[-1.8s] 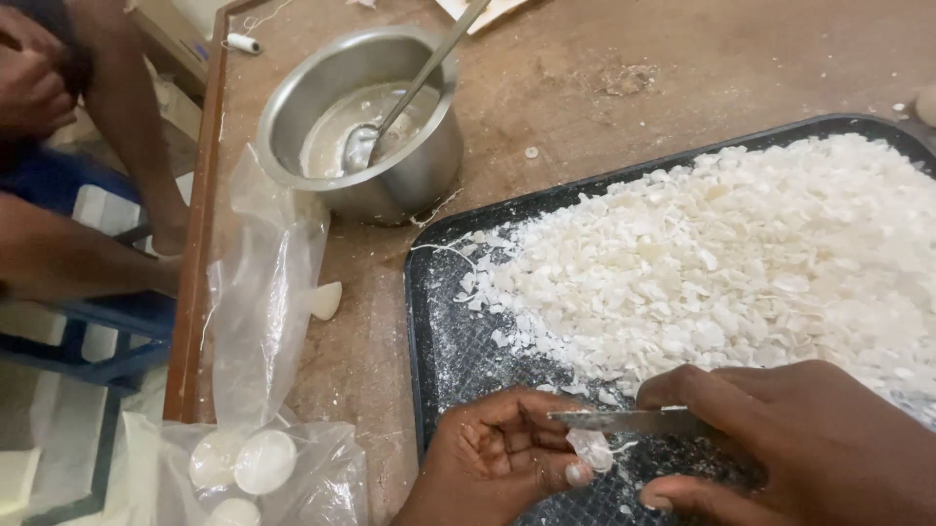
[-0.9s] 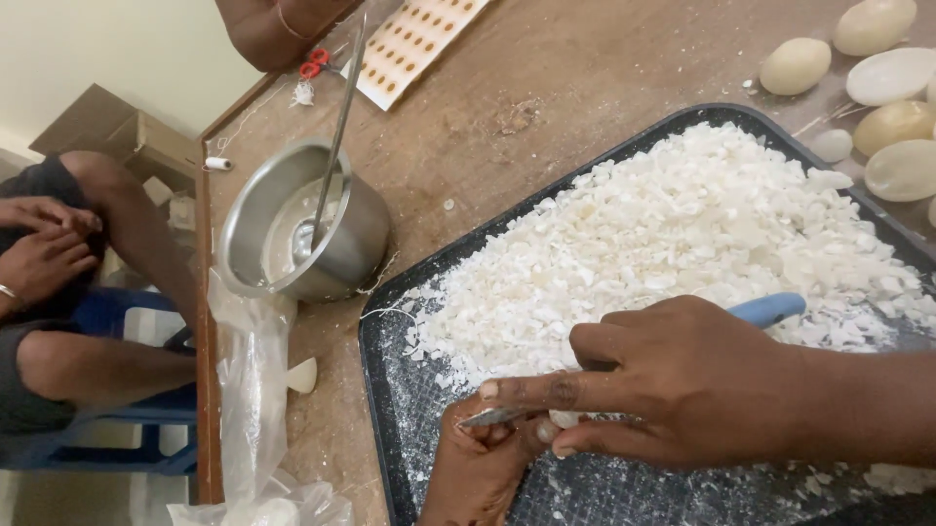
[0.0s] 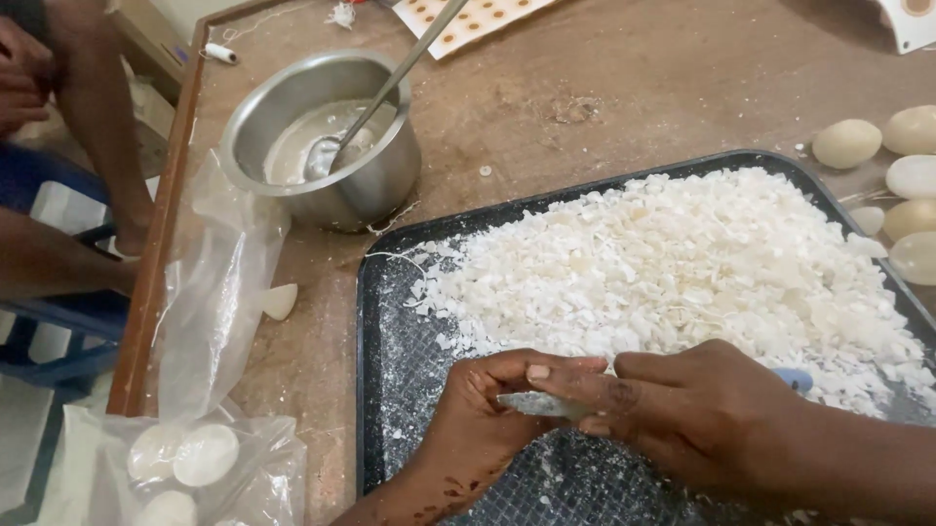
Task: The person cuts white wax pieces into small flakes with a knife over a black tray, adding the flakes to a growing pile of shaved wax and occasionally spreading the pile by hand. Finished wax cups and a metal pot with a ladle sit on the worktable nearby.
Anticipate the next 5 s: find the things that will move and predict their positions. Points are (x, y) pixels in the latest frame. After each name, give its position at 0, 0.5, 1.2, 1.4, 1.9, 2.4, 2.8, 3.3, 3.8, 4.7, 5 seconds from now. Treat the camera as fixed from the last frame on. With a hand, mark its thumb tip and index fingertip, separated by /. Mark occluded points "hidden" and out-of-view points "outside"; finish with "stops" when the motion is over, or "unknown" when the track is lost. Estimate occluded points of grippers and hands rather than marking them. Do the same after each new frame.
knife with blue handle: (651, 392) (643, 342) (623, 379) (628, 398) (620, 398) (619, 399) (621, 391) (632, 354) (619, 452) (626, 485) (628, 491)
small white wax piece with wick: (573, 411) (561, 378) (582, 395) (593, 412) (593, 409) (592, 407) (591, 404) (536, 396) (489, 428) (497, 434) (495, 432)
left hand: (568, 419)/(589, 373) (554, 395)/(543, 358) (555, 391)/(578, 382) (565, 410)/(586, 396) (574, 423)/(587, 429) (573, 427)/(588, 417) (566, 410)/(578, 386) (527, 408)/(524, 383) (478, 450)/(478, 436) (486, 466)/(487, 453) (483, 468)/(482, 453)
right hand: (602, 445)/(545, 370) (619, 369)/(577, 305) (599, 453)/(547, 356) (600, 449)/(553, 370) (606, 451)/(529, 388) (608, 454)/(527, 392) (592, 439)/(534, 365) (602, 384)/(561, 297) (641, 504)/(581, 432) outside/(583, 464) outside/(592, 479)

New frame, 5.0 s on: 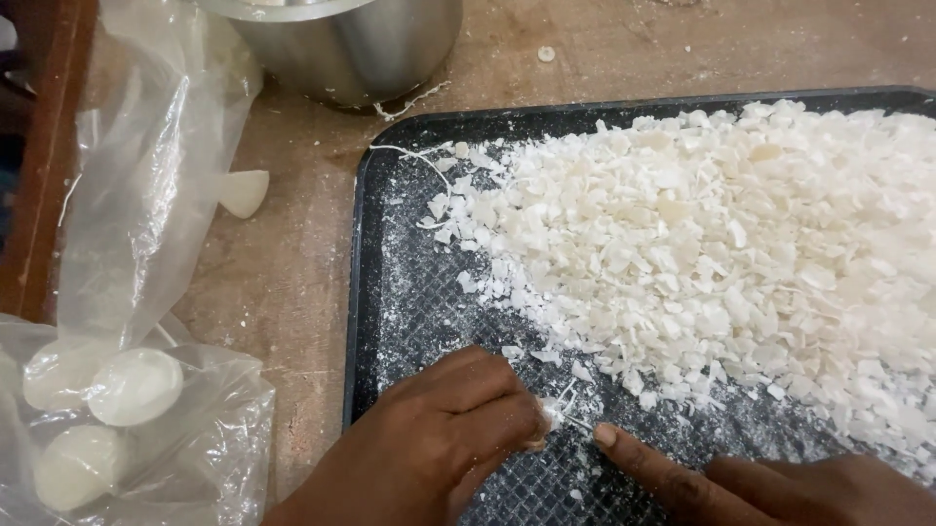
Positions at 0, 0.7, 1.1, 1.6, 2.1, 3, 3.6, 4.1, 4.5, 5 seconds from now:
knife with blue handle: (665, 475) (668, 473) (655, 454) (674, 454) (672, 468) (671, 461) (672, 464) (648, 455) (691, 467) (669, 463)
left hand: (529, 455)/(530, 439) (523, 449)/(532, 435) (502, 450)/(532, 427) (531, 426)/(539, 401) (535, 434)/(531, 411) (535, 424)/(528, 410) (536, 430)/(542, 402) (533, 425)/(536, 404) (530, 433)/(534, 409) (535, 434)/(532, 409)
right hand: outside/(622, 454) outside/(620, 452) (685, 496)/(628, 408) (701, 522)/(628, 417) outside/(615, 432) outside/(634, 424) (707, 501)/(631, 426) (666, 482)/(601, 431) (739, 495)/(674, 424) (701, 493)/(626, 429)

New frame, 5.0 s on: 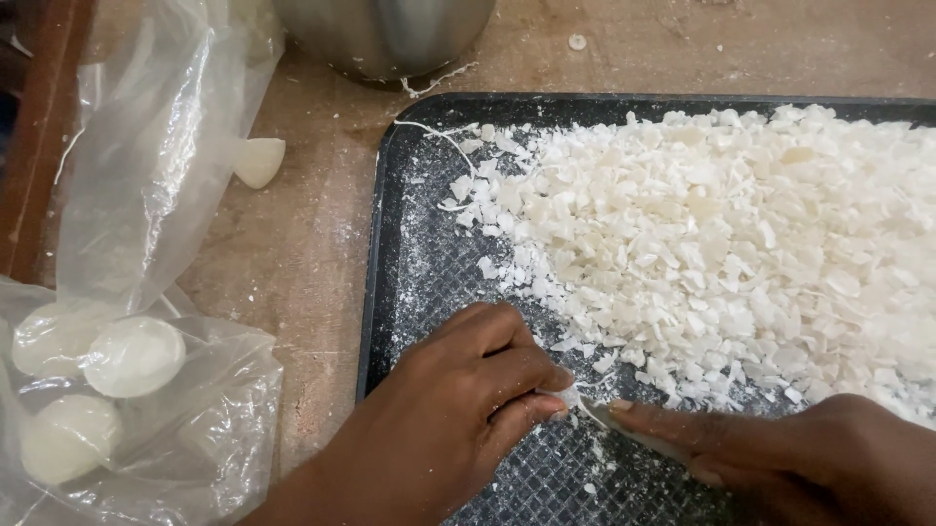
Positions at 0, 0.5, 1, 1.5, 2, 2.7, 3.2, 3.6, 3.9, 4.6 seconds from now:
knife with blue handle: (680, 453) (678, 453) (689, 459) (682, 459) (686, 469) (683, 470) (668, 448) (657, 432) (695, 421) (652, 457)
small white wax piece with wick: (562, 394) (566, 398) (566, 398) (566, 402) (550, 397) (550, 394) (561, 382) (563, 393) (584, 369) (576, 380)
left hand: (562, 414)/(557, 391) (563, 416)/(563, 392) (566, 420)/(570, 396) (562, 418)/(566, 394) (548, 414)/(573, 355) (554, 417)/(576, 348) (570, 411)/(585, 359) (573, 420)/(581, 375) (581, 399)/(594, 356) (567, 402)/(577, 369)
right hand: (712, 483)/(637, 418) (701, 486)/(631, 405) (727, 497)/(651, 416) (702, 507)/(635, 422) (681, 521)/(617, 423) outside/(615, 425) unknown

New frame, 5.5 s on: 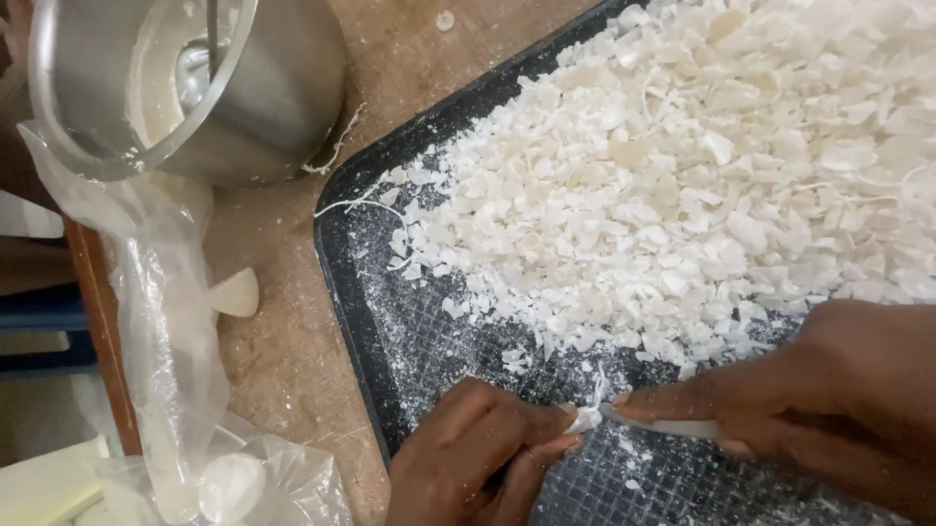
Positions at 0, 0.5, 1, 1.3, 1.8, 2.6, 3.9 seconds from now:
knife with blue handle: (702, 430) (703, 428) (707, 433) (707, 440) (698, 442) (710, 429) (704, 462)
left hand: (562, 435)/(562, 430) (565, 429)/(558, 421) (565, 429)/(555, 419) (569, 432)/(559, 419) (560, 429)/(555, 425) (559, 434)/(561, 411) (582, 443)/(563, 419)
right hand: (720, 446)/(636, 403) (722, 439)/(649, 397) (738, 454)/(648, 412) (732, 462)/(635, 416) (718, 500)/(630, 421) (737, 471)/(649, 397) outside/(642, 430)

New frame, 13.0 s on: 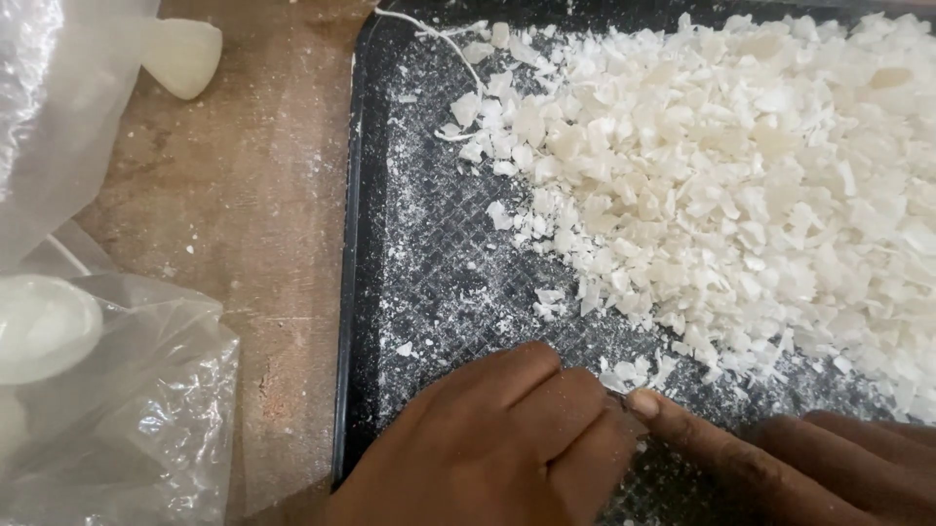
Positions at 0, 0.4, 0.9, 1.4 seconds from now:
knife with blue handle: hidden (706, 420) (752, 375) (898, 358)
small white wax piece with wick: hidden (643, 434) (626, 401) hidden
left hand: (620, 451)/(586, 458) (619, 474)/(590, 453) (606, 465)/(619, 432) (597, 428)/(621, 395)

